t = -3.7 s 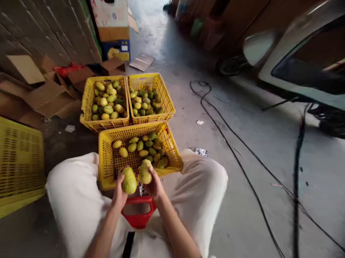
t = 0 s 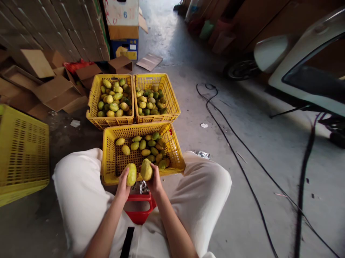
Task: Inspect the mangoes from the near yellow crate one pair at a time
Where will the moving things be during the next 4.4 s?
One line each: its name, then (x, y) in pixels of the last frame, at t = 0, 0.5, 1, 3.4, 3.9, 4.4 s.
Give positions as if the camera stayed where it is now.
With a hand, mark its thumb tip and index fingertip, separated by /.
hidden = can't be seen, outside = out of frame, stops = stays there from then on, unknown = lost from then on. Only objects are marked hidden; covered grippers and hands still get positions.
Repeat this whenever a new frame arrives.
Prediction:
right hand: (149, 162)/(145, 163) (146, 163)/(146, 163) (147, 164)/(146, 164) (145, 163)/(145, 162) (143, 164)/(144, 166) (136, 171)/(142, 165)

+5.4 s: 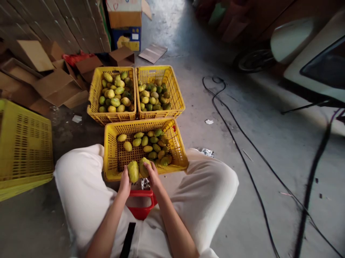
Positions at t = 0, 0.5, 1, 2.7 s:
left hand: (127, 163)/(131, 164) (137, 166)/(133, 165) unknown
right hand: (143, 162)/(144, 162) (139, 164)/(143, 163) (144, 161)/(145, 164) (153, 157)/(147, 160)

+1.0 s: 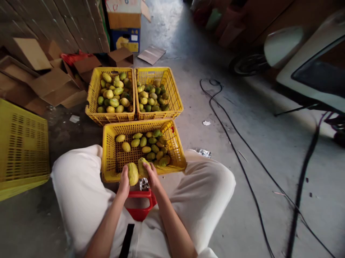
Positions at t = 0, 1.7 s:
right hand: (143, 162)/(144, 165) (152, 158)/(146, 161)

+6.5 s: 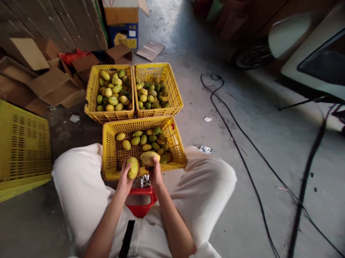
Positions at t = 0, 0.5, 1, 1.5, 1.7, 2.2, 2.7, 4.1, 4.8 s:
yellow-green mango: (150, 159) (148, 165) (149, 162) (148, 162) (148, 162) (147, 166) (147, 165) (143, 166) (143, 166)
right hand: (153, 156)/(149, 157) (153, 156)/(149, 156) (151, 156)/(151, 156) (154, 156)/(151, 157) (154, 155)/(151, 157) (150, 157)/(147, 157) (149, 157)/(148, 156) (145, 160)/(143, 158) (140, 161)/(142, 159)

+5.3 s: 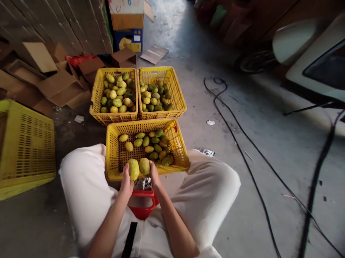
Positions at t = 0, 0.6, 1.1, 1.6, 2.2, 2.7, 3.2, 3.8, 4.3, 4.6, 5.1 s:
right hand: (149, 158)/(145, 163) (140, 164)/(145, 162) (144, 160)/(142, 164) unknown

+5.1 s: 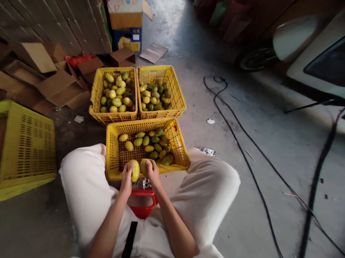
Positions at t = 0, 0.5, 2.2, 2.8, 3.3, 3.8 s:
right hand: (146, 160)/(144, 161) (153, 158)/(144, 158) (149, 160)/(144, 159) (140, 164)/(144, 158) stops

